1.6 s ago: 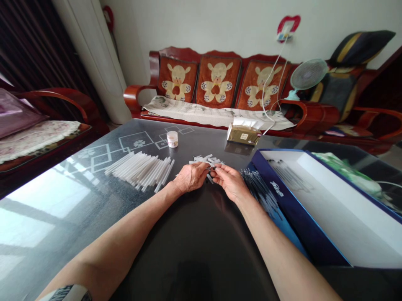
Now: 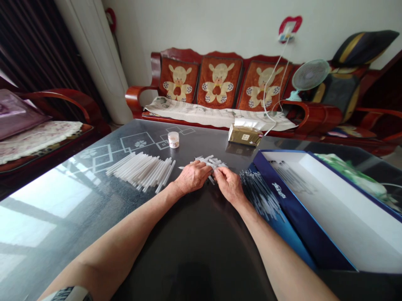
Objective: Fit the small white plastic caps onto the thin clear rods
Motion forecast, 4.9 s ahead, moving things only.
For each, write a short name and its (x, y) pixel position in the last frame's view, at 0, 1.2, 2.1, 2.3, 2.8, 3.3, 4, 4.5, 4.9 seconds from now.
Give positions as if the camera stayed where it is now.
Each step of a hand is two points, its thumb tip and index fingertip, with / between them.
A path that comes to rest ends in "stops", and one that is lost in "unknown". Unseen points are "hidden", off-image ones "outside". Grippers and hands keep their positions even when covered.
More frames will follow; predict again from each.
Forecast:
translucent white pen barrel: (197, 169) (198, 169) (198, 170) (198, 170) (207, 157) (192, 158) (201, 164) (207, 170) (208, 171)
left hand: (211, 173)/(211, 172) (211, 176)/(212, 175) (211, 175)/(211, 174) (212, 175)/(212, 175) (203, 156)/(201, 164) (195, 151)/(197, 156) (203, 163)/(207, 159) (212, 173)/(211, 172) (211, 173)/(210, 175)
right hand: (214, 171)/(213, 172) (216, 170)/(214, 180) (215, 173)/(213, 177) (216, 170)/(215, 182) (225, 163)/(220, 171) (217, 182)/(206, 176) (217, 171)/(217, 164) (224, 163)/(227, 163) (217, 167)/(220, 165)

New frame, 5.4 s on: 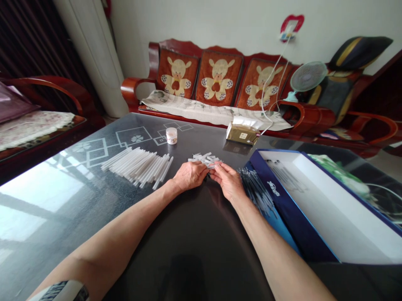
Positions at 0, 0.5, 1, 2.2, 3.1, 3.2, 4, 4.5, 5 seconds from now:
translucent white pen barrel: (206, 170) (207, 170) (209, 172) (225, 158) hidden hidden hidden hidden hidden
left hand: (209, 170)/(204, 175) (207, 171)/(204, 175) (207, 172)/(203, 175) (207, 166)/(210, 152) (204, 168)/(209, 164) (202, 166)/(206, 161) (175, 160)/(177, 160) (175, 168)/(186, 170) (182, 172)/(187, 173)
right hand: (214, 164)/(215, 162) (213, 165)/(215, 164) (213, 166)/(216, 166) (236, 160)/(230, 159) unknown

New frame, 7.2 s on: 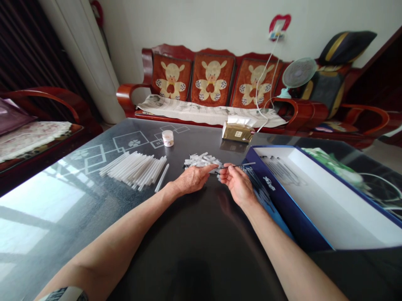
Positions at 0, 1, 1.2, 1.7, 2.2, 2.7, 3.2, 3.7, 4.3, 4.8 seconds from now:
translucent white pen barrel: (200, 171) (191, 173) (195, 174) (192, 173) (193, 173) (194, 174) (195, 174) stops
thin pen refill: (225, 167) (217, 169) hidden hidden hidden hidden hidden hidden hidden hidden
left hand: (208, 175)/(217, 165) (207, 172)/(207, 175) (210, 173)/(214, 169) (205, 169)/(211, 162) (205, 171)/(209, 167) (207, 175)/(211, 172) stops
right hand: (229, 165)/(225, 166) (232, 164)/(232, 163) (223, 167)/(225, 168) (209, 186)/(201, 181) (212, 176)/(212, 175) (214, 174)/(214, 171) (214, 174)/(214, 171) (212, 174)/(212, 173) (213, 173)/(213, 176) (214, 173)/(213, 177)

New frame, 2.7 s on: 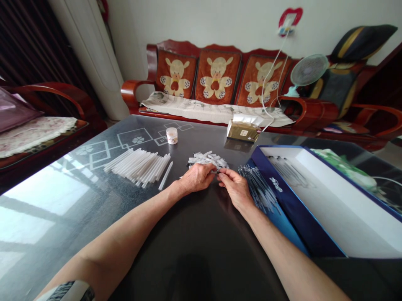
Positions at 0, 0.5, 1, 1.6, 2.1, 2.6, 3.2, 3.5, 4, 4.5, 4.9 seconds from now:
translucent white pen barrel: (199, 173) (199, 173) (199, 171) (200, 171) (200, 170) (201, 169) (218, 155) (205, 157) (188, 153) (196, 157) (200, 164)
small white pen cap: hidden hidden hidden hidden hidden hidden hidden hidden hidden (212, 181) (217, 174)
left hand: (212, 174)/(216, 171) (212, 176)/(216, 175) (213, 174)/(215, 173) (213, 175)/(215, 175) (213, 175)/(216, 175) (215, 175)/(217, 175) (209, 153)/(207, 160) (207, 149)/(206, 156) (193, 148)/(194, 144) (201, 153)/(205, 156) (208, 160)/(210, 163)
right hand: (219, 173)/(219, 170) (219, 173)/(218, 170) (217, 173)/(217, 172) (218, 172)/(218, 175) (219, 172)/(218, 176) (220, 173)/(219, 176) (233, 165)/(229, 167) (221, 170)/(219, 173) (217, 179)/(209, 172) (214, 182)/(211, 176) (218, 177)/(215, 170)

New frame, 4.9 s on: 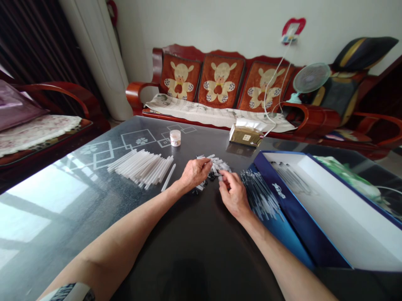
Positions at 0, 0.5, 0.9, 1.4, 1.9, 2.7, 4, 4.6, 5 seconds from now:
translucent white pen barrel: (203, 167) (214, 172) (215, 175) (214, 179) (215, 181) (220, 180) hidden hidden hidden
small white pen cap: (220, 178) (227, 173) (224, 176) (221, 180) hidden hidden hidden hidden hidden
left hand: (212, 164)/(214, 167) (219, 178)/(224, 172) (219, 181)/(217, 182) (216, 183)/(213, 189) (217, 186)/(211, 189) (219, 184)/(218, 181) (210, 170)/(214, 166) (174, 165)/(181, 167) (166, 175)/(172, 180)
right hand: (222, 182)/(218, 173) (231, 174)/(233, 172) (225, 176)/(226, 175) (222, 183)/(216, 177) (221, 182)/(217, 182) (223, 185)/(221, 185) (311, 168)/(311, 174) (226, 184)/(218, 182) (223, 189)/(215, 187)

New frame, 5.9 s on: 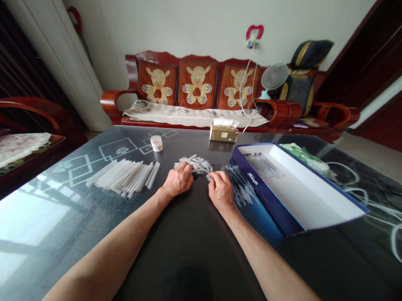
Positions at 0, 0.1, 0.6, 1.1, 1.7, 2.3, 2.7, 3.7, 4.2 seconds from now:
left hand: (190, 172)/(193, 170) (190, 172)/(193, 168) (195, 171)/(197, 167) (195, 170)/(198, 165) (195, 171)/(194, 170) (193, 169)/(193, 169) (193, 170)/(198, 163) (189, 168)/(193, 161) (193, 171)/(195, 167)
right hand: (213, 178)/(207, 174) (216, 177)/(213, 173) (221, 172)/(222, 175) (206, 167)/(207, 160) (202, 164)/(205, 164) (212, 159)/(213, 158) (209, 159)/(212, 160) (198, 174)/(194, 172) (198, 168)/(197, 166)

